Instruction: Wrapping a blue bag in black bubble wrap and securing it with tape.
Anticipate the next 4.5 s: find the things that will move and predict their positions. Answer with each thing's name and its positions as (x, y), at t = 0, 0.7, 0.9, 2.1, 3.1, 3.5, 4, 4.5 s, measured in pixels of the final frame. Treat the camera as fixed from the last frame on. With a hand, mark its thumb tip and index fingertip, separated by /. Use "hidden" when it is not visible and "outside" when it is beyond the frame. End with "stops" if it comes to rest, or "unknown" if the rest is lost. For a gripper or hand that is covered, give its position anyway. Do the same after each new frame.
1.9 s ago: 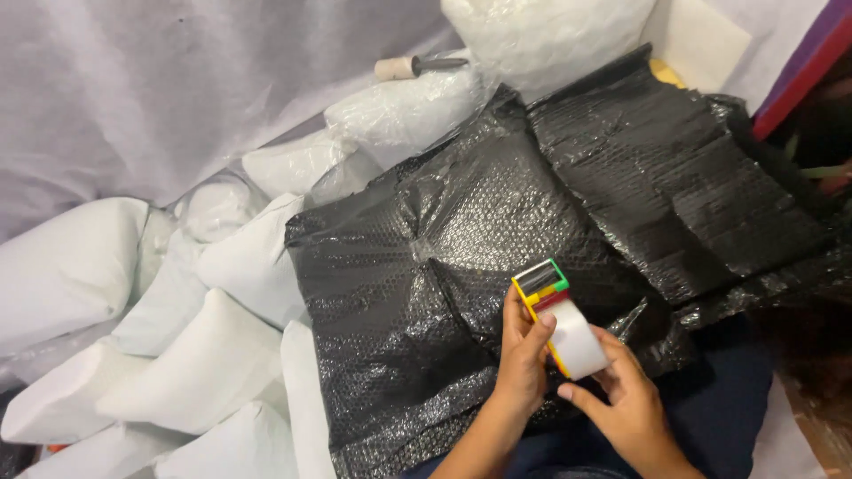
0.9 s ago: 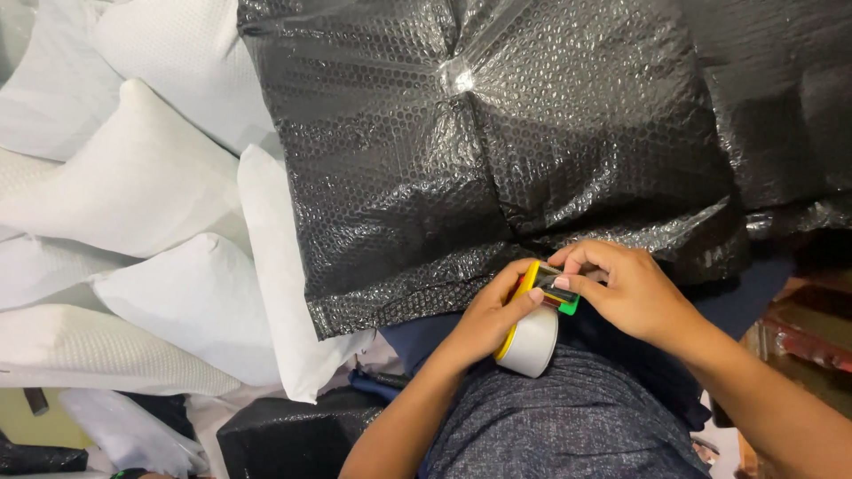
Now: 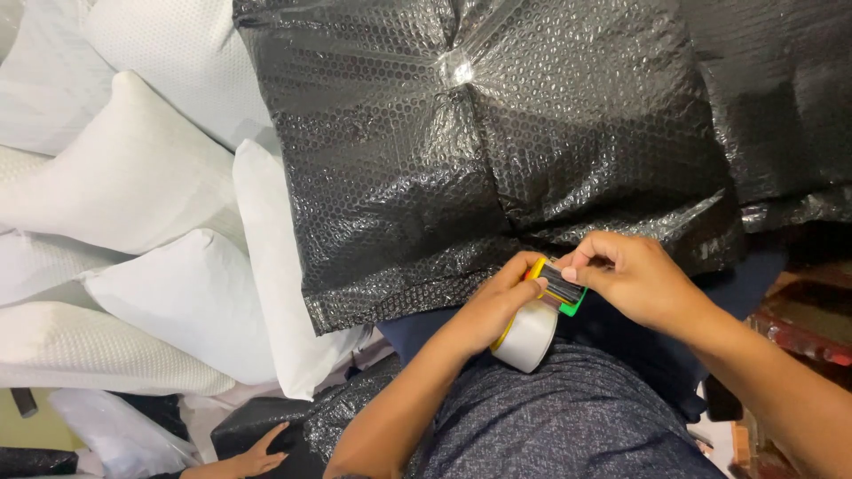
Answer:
yellow tape dispenser with tape roll: (538, 317) (528, 312) (528, 313) (515, 312) (515, 303) (519, 298) (513, 307) (493, 282)
piece of clear tape: hidden (551, 260) (552, 261) (543, 265) (554, 262) (565, 254) (558, 259) (590, 245)
left hand: (548, 286)/(558, 266) (537, 282)/(548, 265) (541, 293)/(546, 274) (527, 292)/(533, 275) (536, 286)/(541, 271) (542, 285)/(554, 274) (540, 286)/(554, 280) (511, 241)/(529, 239)
right hand: (573, 278)/(578, 278) (566, 273)/(571, 273) (564, 271)/(570, 273) (594, 251)/(557, 270) (562, 268)/(560, 268) (567, 262)/(570, 269) (562, 270)/(564, 281) (591, 250)/(589, 253)

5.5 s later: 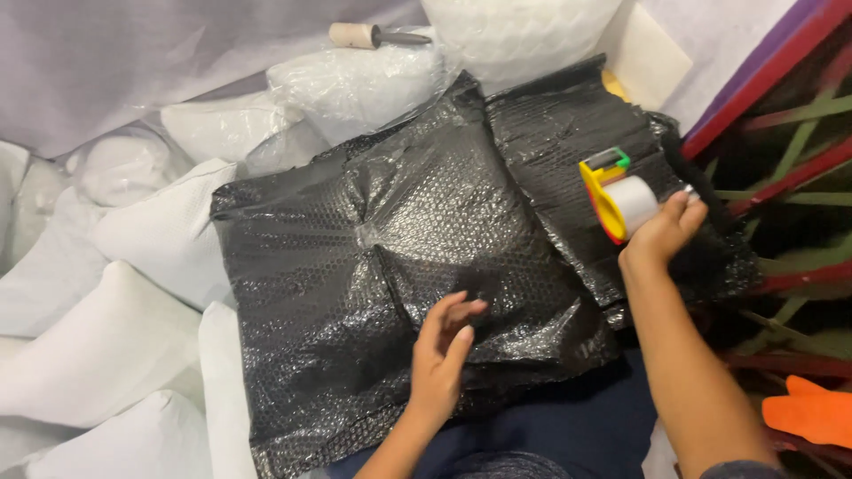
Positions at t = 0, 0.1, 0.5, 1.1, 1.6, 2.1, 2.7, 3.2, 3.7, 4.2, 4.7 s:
yellow tape dispenser with tape roll: (618, 198) (622, 192) (630, 196) (600, 193) stops
black bubble wrap package: (399, 266) (399, 266) (399, 266) (399, 266) (399, 266) (399, 266) (399, 266) (403, 257) (401, 247) stops
piece of clear tape: (690, 192) (689, 182) (696, 180) (562, 280) (410, 395) (380, 452) (411, 401) (457, 388) (459, 383) (447, 374) (459, 356)
left hand: (468, 335)/(465, 296) (410, 379)/(403, 344) (341, 456)/(327, 433) (411, 403)/(397, 365) (406, 404)/(408, 400) (362, 455)/(354, 383) (359, 442)/(371, 409) (416, 425)/(412, 379) (413, 406)/(423, 378) (414, 418)/(430, 375) (422, 398)/(421, 363)
right hand: (680, 197)/(678, 193) (681, 186)/(677, 184) (692, 188)/(695, 191) (549, 284)/(554, 274) (415, 412)/(418, 385) (400, 404)/(392, 422) (421, 397)/(418, 398) (472, 418)/(452, 388) (478, 386)/(455, 382) (457, 399)/(451, 394) (481, 362)/(462, 352)

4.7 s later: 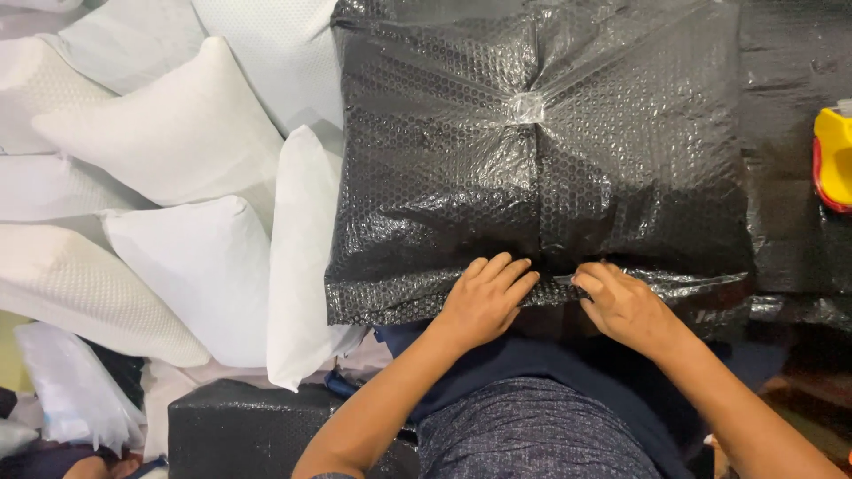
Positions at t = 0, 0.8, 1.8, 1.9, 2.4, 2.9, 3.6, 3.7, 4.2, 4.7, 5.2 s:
piece of clear tape: (566, 279) (548, 289) (534, 273) (531, 273) (547, 254) (546, 249) (552, 239) (556, 239) (543, 231) (560, 269) (564, 262)
left hand: (515, 306)/(535, 273) (521, 301)/(528, 276) (512, 263)/(512, 260) (513, 264)/(511, 261) (513, 254)/(513, 249) (519, 258)/(517, 255) (525, 260)/(520, 261) (524, 262)/(520, 261) (523, 268)/(520, 267) (521, 266)/(519, 263) (525, 257)/(525, 249)
right hand: (585, 294)/(577, 278) (569, 280)/(560, 285) (543, 268)/(546, 270) (543, 269)/(543, 273) (549, 257)/(553, 243) (552, 260)/(552, 244) (552, 270)/(566, 246) (553, 270)/(566, 245) (543, 243)/(553, 222) (547, 297)/(569, 269) (563, 264)/(571, 258)

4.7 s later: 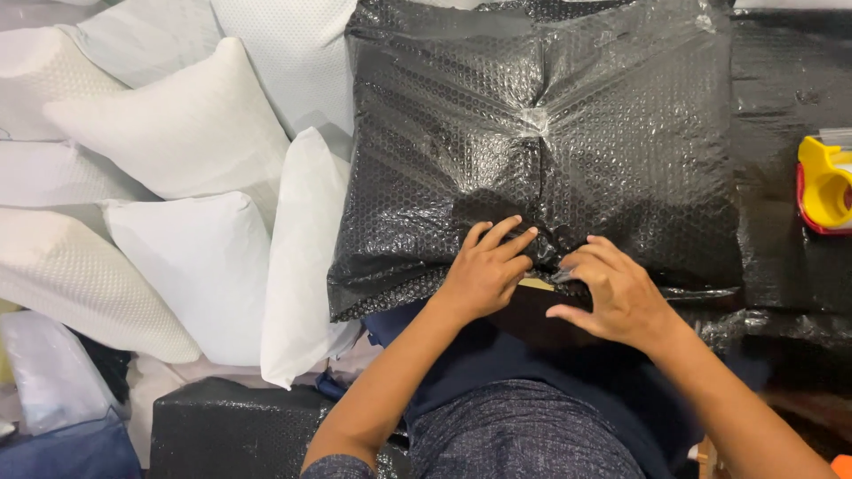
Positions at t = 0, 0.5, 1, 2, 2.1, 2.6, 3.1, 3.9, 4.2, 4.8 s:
piece of clear tape: (563, 274) (566, 268) (568, 254) (554, 265) (549, 264) (549, 250) (561, 240) (564, 238) (566, 241) (567, 227)
left hand: (524, 270)/(522, 267) (529, 261)/(528, 254) (527, 267)/(531, 256) (513, 278)/(520, 258) (511, 278)/(517, 258) (504, 272)/(509, 267) (504, 262)/(502, 249) (515, 253)/(520, 223) (513, 255)/(523, 226) (518, 247)/(530, 235)
right hand: (549, 301)/(573, 273) (565, 269)/(574, 264) (571, 256)/(574, 255) (556, 254)/(559, 259) (550, 254)/(553, 260) (550, 248)/(556, 244) (561, 249)/(568, 235) (562, 251)/(571, 238) (564, 254)/(572, 238) (565, 247)/(579, 225)

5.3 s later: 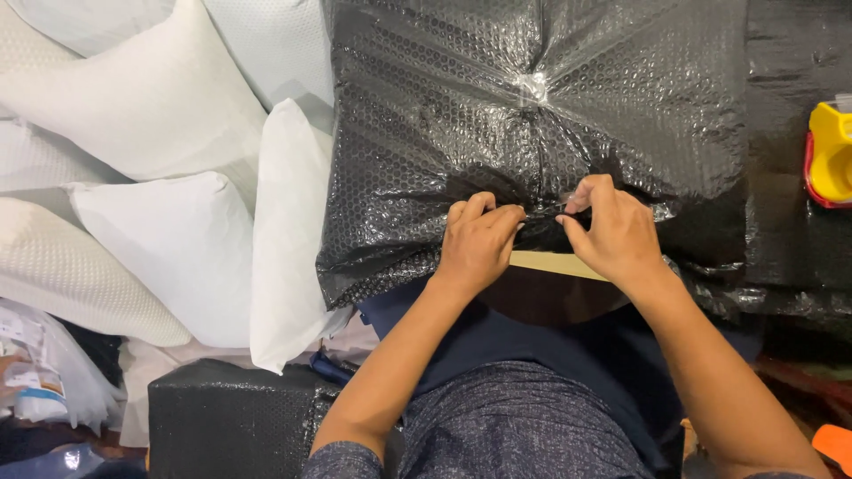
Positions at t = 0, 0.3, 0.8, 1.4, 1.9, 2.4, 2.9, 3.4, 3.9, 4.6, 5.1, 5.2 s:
left hand: (520, 220)/(523, 216) (516, 214)/(520, 203) (515, 215)/(532, 211) (530, 233)/(529, 216) (520, 213)/(521, 195) (531, 218)/(531, 194) (528, 207)/(531, 194) (525, 208)/(530, 196) (528, 210)/(532, 189) (532, 214)/(538, 203) stops
right hand: (571, 219)/(582, 199) (570, 216)/(582, 191) (569, 214)/(582, 192) (569, 214)/(583, 210) (571, 210)/(589, 185) (570, 213)/(589, 183) (570, 215)/(591, 214) (570, 203)/(573, 202) (553, 221)/(564, 198) (564, 221)/(576, 208) (568, 215)/(580, 201) (563, 218)/(579, 200)

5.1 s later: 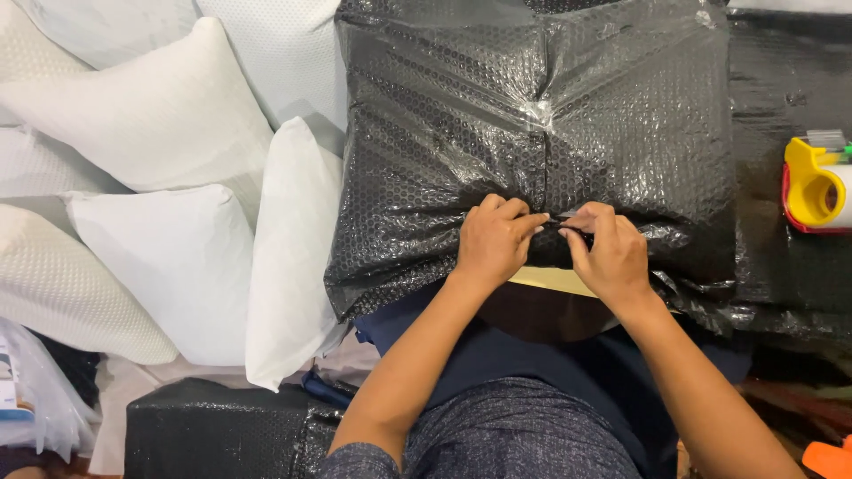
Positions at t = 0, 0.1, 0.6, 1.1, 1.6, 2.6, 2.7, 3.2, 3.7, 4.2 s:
piece of clear tape: (570, 221) (579, 220) (556, 226) (550, 248) (554, 253) (556, 261) (550, 268) (550, 247) stops
left hand: (536, 227)/(540, 221) (537, 226)/(540, 221) (533, 227)/(539, 219) (541, 239)/(543, 230) (545, 249)/(548, 245) (535, 266)/(533, 232) (534, 269)/(533, 235) (533, 276)/(530, 239) (528, 270)/(534, 240) (507, 264)/(532, 242)
right hand: (568, 229)/(581, 216) (564, 232)/(581, 214) (564, 234)/(566, 231) (564, 248)/(562, 245) (563, 255)/(558, 256) (555, 266)/(568, 257) (560, 262)/(565, 265) (556, 241)/(559, 242) (552, 248)/(551, 252) (552, 248)/(549, 250)

